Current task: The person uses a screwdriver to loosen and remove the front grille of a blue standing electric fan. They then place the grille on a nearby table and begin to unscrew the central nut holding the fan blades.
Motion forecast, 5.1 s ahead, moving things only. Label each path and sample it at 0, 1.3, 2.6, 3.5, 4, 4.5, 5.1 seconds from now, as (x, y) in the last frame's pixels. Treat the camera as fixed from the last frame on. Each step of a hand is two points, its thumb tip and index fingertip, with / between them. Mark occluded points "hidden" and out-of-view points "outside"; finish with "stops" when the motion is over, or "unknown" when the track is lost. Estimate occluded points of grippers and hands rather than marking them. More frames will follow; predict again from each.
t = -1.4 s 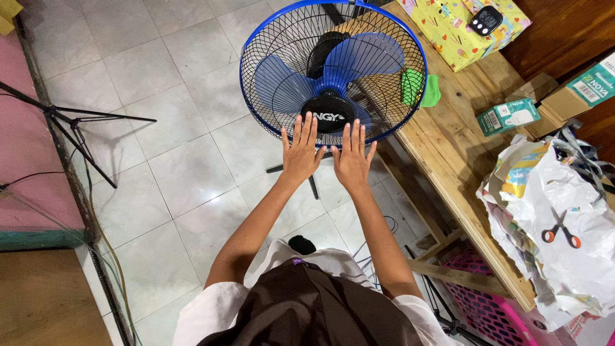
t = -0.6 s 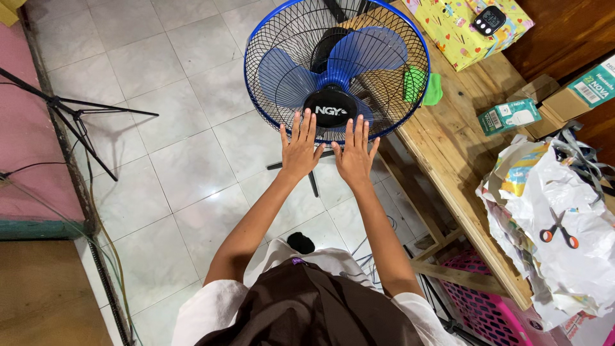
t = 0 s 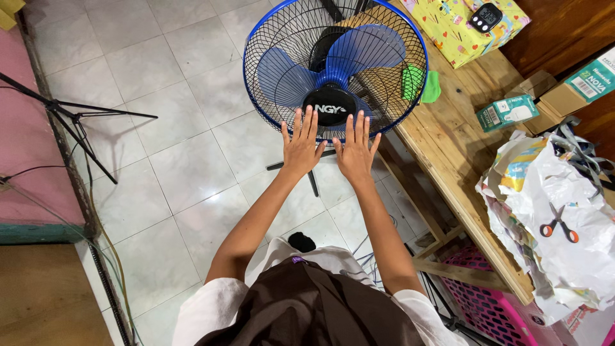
yellow and black screwdriver: hidden hidden (411, 83) (430, 103) (455, 112) (426, 52) (424, 60)
blue standing electric fan: (334, 74) (334, 74) (334, 74) (334, 74) (334, 74) (334, 74) (318, 41)
left hand: (326, 142)/(314, 112) (332, 138)/(322, 108) (406, 138)/(407, 109) (401, 135)/(403, 109) (401, 141)/(407, 111) (266, 39)/(244, 8) (232, 16)/(233, 24)
right hand: (333, 137)/(351, 116) (339, 133)/(358, 112) (419, 117)/(433, 100) (412, 127)/(416, 113) (451, 108)/(453, 110) (422, 69)/(428, 61) (422, 77)/(419, 72)

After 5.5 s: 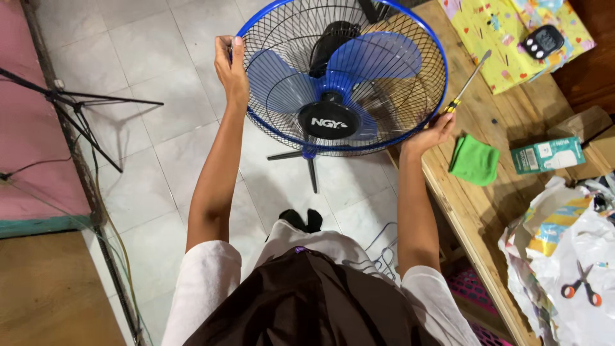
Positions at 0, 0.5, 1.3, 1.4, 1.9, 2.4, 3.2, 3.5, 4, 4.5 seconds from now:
yellow and black screwdriver: (460, 94) (453, 86) (406, 42) (404, 35) (408, 24) (410, 22) (400, 30) stops
blue standing electric fan: (340, 80) (333, 70) (315, 61) (316, 59) (319, 60) (318, 61) (317, 56) stops
left hand: (237, 39)/(239, 48) (233, 31)/(233, 33) (348, 41)/outside (350, 42)/outside (349, 47)/outside (342, 51)/outside (336, 53)/outside (336, 49)/outside (332, 47)/outside (331, 51)/outside
right hand: (451, 116)/(447, 110) (447, 103)/(446, 97) (427, 62)/(430, 50) (420, 52)/(424, 38) (427, 40)/(433, 27) (426, 40)/(433, 25) (413, 50)/(420, 37) (414, 45)/(414, 41) (411, 48)/(412, 41) (415, 47)/(417, 37)

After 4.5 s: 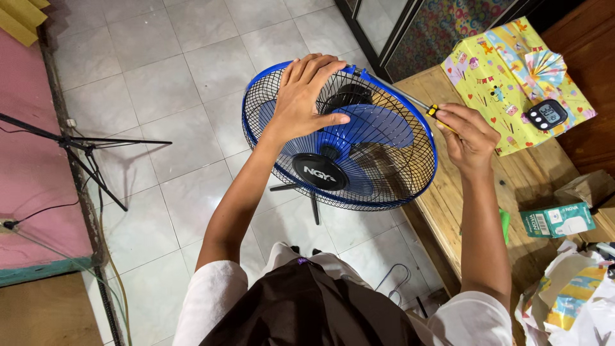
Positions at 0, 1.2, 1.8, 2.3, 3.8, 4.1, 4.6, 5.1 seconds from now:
right hand: (436, 119)/(439, 112) (435, 116)/(439, 106) (422, 131)/(423, 119) (432, 126)/(429, 117) (443, 100)/(440, 94) (442, 97)/(434, 94) (433, 117)/(421, 112) (426, 111)/(429, 108)

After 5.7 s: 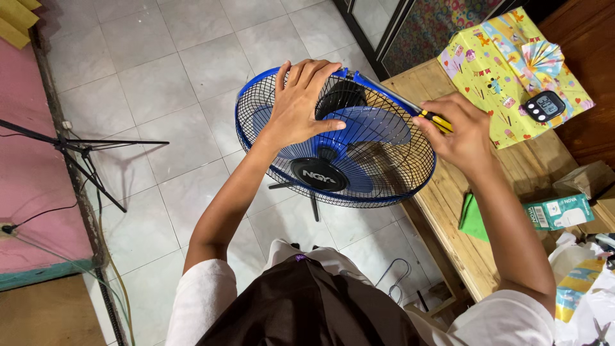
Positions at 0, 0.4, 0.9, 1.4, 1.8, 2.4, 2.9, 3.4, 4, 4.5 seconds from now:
right hand: (415, 118)/(425, 105) (418, 113)/(421, 108) (411, 117)/(421, 110) (414, 110)/(425, 108) (421, 106)/(423, 108) (429, 112)/(435, 108) (412, 117)/(416, 106) (408, 121)/(414, 106) (414, 108)/(419, 103) (432, 105)/(422, 99)

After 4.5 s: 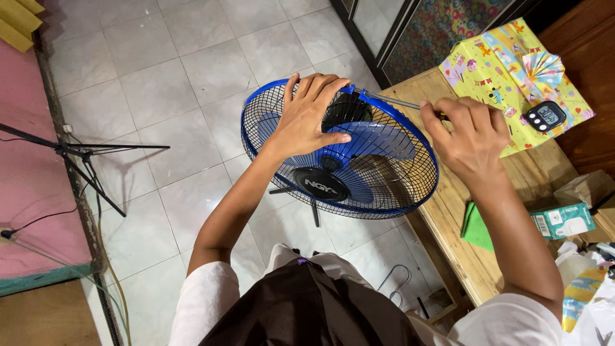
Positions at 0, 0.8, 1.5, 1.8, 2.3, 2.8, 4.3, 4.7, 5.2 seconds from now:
yellow and black screwdriver: (421, 109) (417, 111) (412, 114) (408, 115) (407, 112) (413, 146) (433, 130) (432, 123) (429, 122)
right hand: (439, 115)/(429, 109) (433, 118)/(422, 108) (417, 119)/(416, 113) (419, 118)/(415, 110) (421, 129)/(411, 109) (427, 126)/(416, 118) (463, 141)/(476, 135) (463, 134)/(476, 127) (457, 129)/(469, 126)

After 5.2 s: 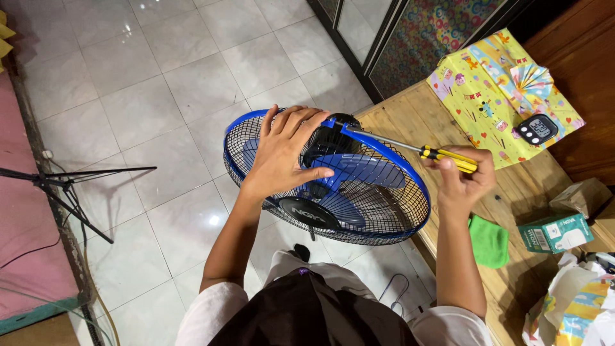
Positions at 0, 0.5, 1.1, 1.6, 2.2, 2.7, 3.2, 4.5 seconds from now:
yellow and black screwdriver: (416, 149) (410, 163) (409, 161) (409, 165) (413, 155) (414, 148) (412, 149) (412, 157)
blue standing electric fan: (327, 178) (323, 185) (317, 185) stops
left hand: (336, 177)/(326, 114) (333, 191)/(324, 124) (332, 186)/(321, 121) stops
right hand: (444, 158)/(457, 153) (421, 176)/(449, 162) (426, 170)/(436, 163) (418, 179)/(438, 171) (435, 158)/(445, 160) (431, 161)/(447, 150) (426, 164)/(436, 150) (418, 168)/(435, 158)

